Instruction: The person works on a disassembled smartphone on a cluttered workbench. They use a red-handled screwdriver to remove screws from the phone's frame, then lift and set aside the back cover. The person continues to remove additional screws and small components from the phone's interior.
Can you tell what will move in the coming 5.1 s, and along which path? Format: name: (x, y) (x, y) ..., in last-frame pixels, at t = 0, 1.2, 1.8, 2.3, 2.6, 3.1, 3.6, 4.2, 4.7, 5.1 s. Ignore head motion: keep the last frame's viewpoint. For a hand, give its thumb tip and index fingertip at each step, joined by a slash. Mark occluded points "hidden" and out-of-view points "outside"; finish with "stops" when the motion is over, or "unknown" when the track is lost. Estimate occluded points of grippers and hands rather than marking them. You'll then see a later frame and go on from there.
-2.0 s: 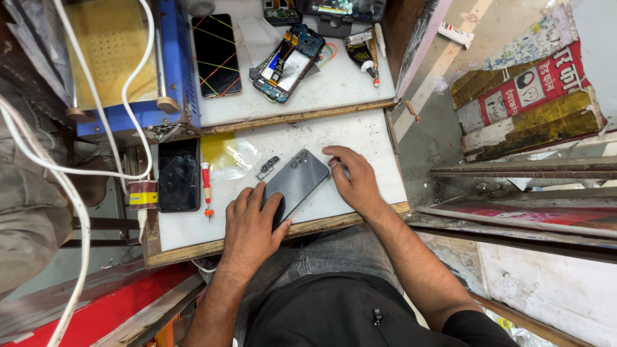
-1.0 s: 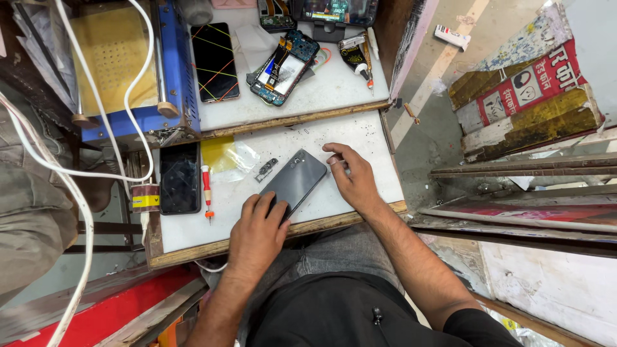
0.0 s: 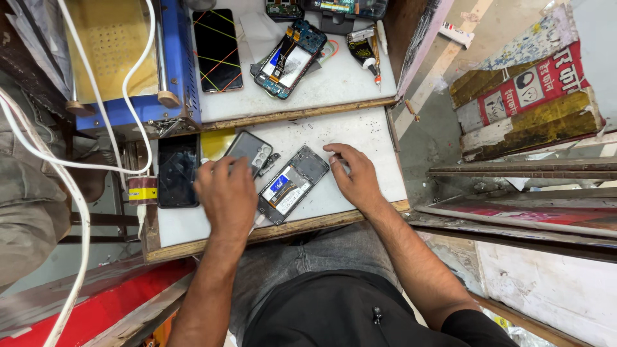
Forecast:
small black camera lens cover: (271, 160) (270, 155) (317, 174) (314, 176) (287, 155) (298, 153) (298, 154) (298, 155) (303, 156) (307, 157)
left hand: (250, 174)/(244, 161) (269, 161)/(268, 151) (312, 180)/(309, 172) (310, 179)/(307, 175) (289, 159)/(286, 151) (297, 155)/(289, 157) (295, 151)/(290, 154) (298, 158)/(294, 152) (295, 176)/(295, 155) (300, 179)/(295, 159)
right hand: (332, 160)/(326, 148) (326, 164)/(321, 154) (320, 174)/(318, 168) (318, 178)/(315, 173) (322, 165)/(318, 155) (320, 168)/(314, 159) (319, 168)/(313, 160) (320, 166)/(314, 160) (308, 179)/(302, 155) (307, 182)/(302, 154)

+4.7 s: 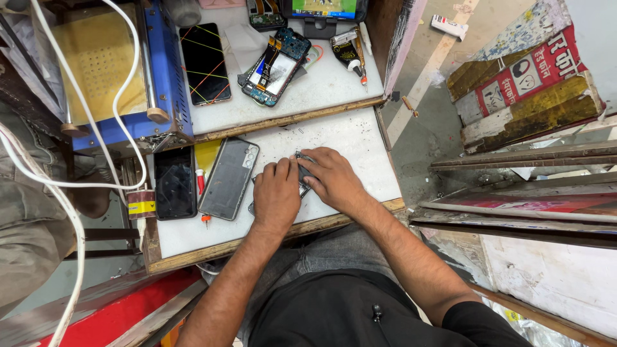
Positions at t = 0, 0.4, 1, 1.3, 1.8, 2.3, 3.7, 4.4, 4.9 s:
opened smartphone with exposed battery: (299, 181) (299, 181) (293, 194) (298, 192) (304, 191) (309, 189) (296, 193) stops
small black camera lens cover: (299, 160) (303, 161) (309, 162) hidden hidden hidden (315, 171) stops
left hand: (293, 180)/(292, 159) (298, 183)/(292, 163) (301, 170)/(297, 162) (311, 184)/(304, 173) (314, 188)/(306, 181) (317, 190)/(306, 186) (296, 197)/(285, 175) (302, 199)/(294, 175) (308, 181)/(303, 170)
right hand: (306, 182)/(298, 159) (305, 185)/(298, 158) (310, 175)/(308, 146) (320, 173)/(312, 164) (317, 179)/(308, 170) (321, 182)/(309, 174) (323, 174)/(311, 151) (325, 169)/(312, 150) (328, 169)/(319, 160)

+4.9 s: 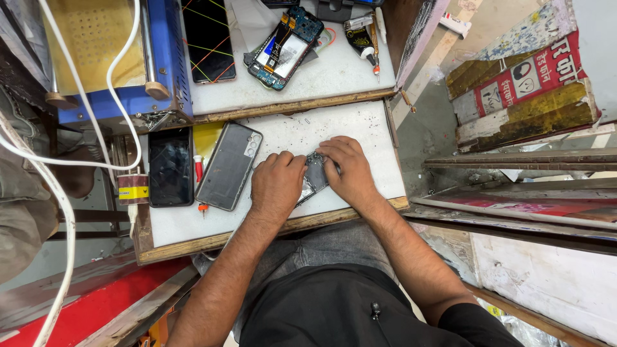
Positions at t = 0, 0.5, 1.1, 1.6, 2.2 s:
dark gray phone back cover: (229, 166) (229, 166) (229, 166) (234, 162) (292, 178)
left hand: (306, 171)/(302, 160) (303, 169)/(300, 161) (286, 168)/(280, 151) (241, 192)/(217, 156) (270, 201)/(276, 180)
right hand: (328, 160)/(319, 150) (323, 163)/(316, 153) (321, 164)/(311, 152) (324, 159)/(319, 139) (338, 154)/(332, 136)

